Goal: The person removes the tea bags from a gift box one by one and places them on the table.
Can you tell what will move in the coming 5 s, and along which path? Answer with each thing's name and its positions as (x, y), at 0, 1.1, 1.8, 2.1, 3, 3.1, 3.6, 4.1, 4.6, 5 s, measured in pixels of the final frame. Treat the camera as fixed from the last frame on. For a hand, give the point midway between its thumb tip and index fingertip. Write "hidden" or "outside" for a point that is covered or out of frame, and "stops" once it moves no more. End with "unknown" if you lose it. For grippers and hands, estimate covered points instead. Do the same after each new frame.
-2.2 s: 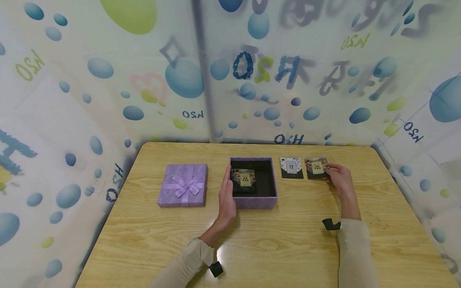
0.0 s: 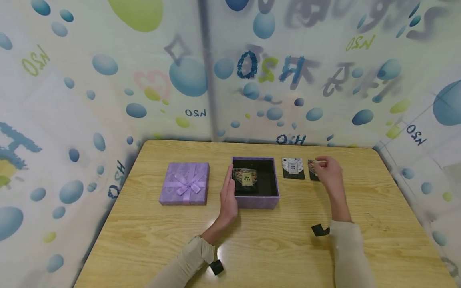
right hand: (312, 162) (273, 160) (251, 169) (245, 172) (245, 174) (245, 174) (246, 173) (245, 174) (242, 173) (242, 170)

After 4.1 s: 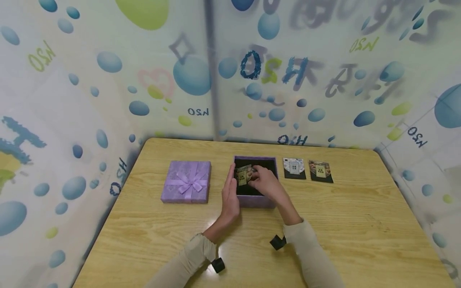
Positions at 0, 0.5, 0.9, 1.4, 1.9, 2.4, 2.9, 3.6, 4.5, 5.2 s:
dark tea bag with pale yellow label: (244, 178) (244, 177) (244, 176) (245, 177) (247, 172) (249, 169) (253, 168) (267, 164) (283, 164) (305, 160)
right hand: (247, 174) (244, 172) (244, 170) (246, 169) (249, 162) (252, 160) (256, 157) (270, 153) (288, 154) (309, 153)

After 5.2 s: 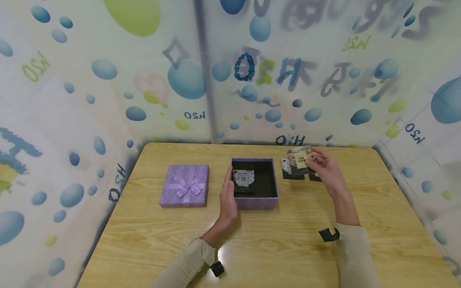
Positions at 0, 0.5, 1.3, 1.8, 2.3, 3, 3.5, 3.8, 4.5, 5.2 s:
dark tea bag with pale yellow label: (301, 161) (318, 160) (335, 163) (343, 167) (345, 172) (345, 173) stops
right hand: (306, 153) (322, 154) (338, 161) (347, 166) (350, 171) (353, 175) (351, 169) (334, 160) (301, 158) (257, 174)

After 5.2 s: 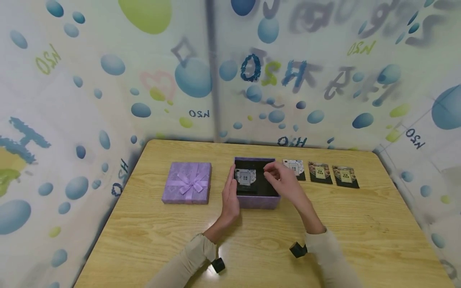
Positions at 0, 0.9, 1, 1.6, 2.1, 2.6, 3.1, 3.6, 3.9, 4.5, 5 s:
white and black tea bag: (246, 180) (244, 180) (244, 179) (244, 179) (245, 179) (244, 177) (245, 180) (245, 180) (247, 178) (250, 174) (262, 173)
right hand: (260, 173) (244, 177) (244, 177) (244, 175) (246, 174) (242, 177) (246, 172) (245, 175) (246, 172) (253, 167) (266, 166)

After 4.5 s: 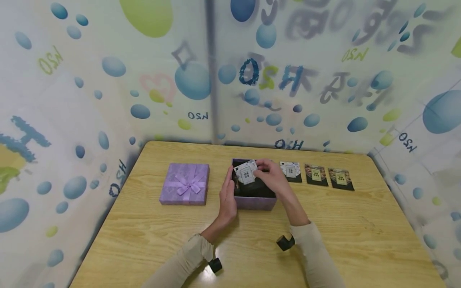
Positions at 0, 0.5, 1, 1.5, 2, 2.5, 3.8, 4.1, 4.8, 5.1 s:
white and black tea bag: (248, 175) (259, 175) (275, 177) (282, 180) (292, 186) (294, 196) stops
right hand: (250, 168) (263, 168) (278, 170) (286, 175) (297, 180) (298, 192) (300, 189) (291, 183) (265, 175) (256, 176)

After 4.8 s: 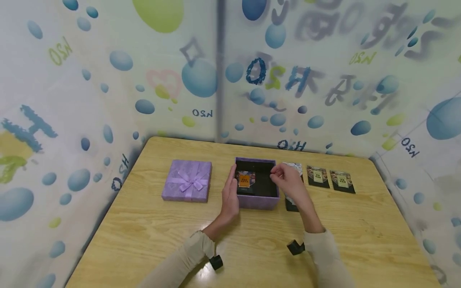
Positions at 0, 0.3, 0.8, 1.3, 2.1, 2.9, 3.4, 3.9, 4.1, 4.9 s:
dark tea bag with orange label: (246, 182) (246, 182) (245, 182) (244, 182) (243, 178) (244, 178) (244, 176) (247, 174) (247, 174) (256, 173)
right hand: (268, 175) (259, 175) (246, 181) (244, 177) (245, 175) (244, 172) (245, 170) (248, 168) (249, 168) (261, 167)

